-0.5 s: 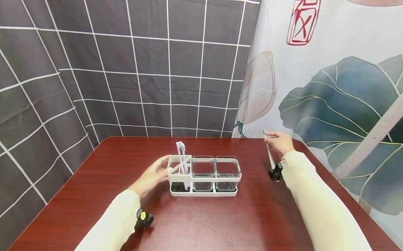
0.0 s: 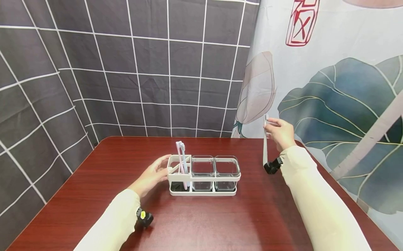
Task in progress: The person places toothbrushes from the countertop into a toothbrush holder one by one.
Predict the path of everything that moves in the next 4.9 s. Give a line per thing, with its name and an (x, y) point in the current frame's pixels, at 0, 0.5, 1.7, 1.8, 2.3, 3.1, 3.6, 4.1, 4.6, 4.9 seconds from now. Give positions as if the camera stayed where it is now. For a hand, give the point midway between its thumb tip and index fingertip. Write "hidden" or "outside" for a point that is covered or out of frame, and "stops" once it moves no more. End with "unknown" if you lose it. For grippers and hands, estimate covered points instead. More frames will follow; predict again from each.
pale gray-green toothbrush: (265, 142) (259, 130) (219, 130) (216, 131) (203, 137) (187, 152) (184, 163) (183, 169) (182, 170) (182, 172)
right hand: (269, 122) (265, 111) (230, 112) (227, 113) (210, 122) (191, 138) (186, 150) (185, 156) (184, 160) (181, 162)

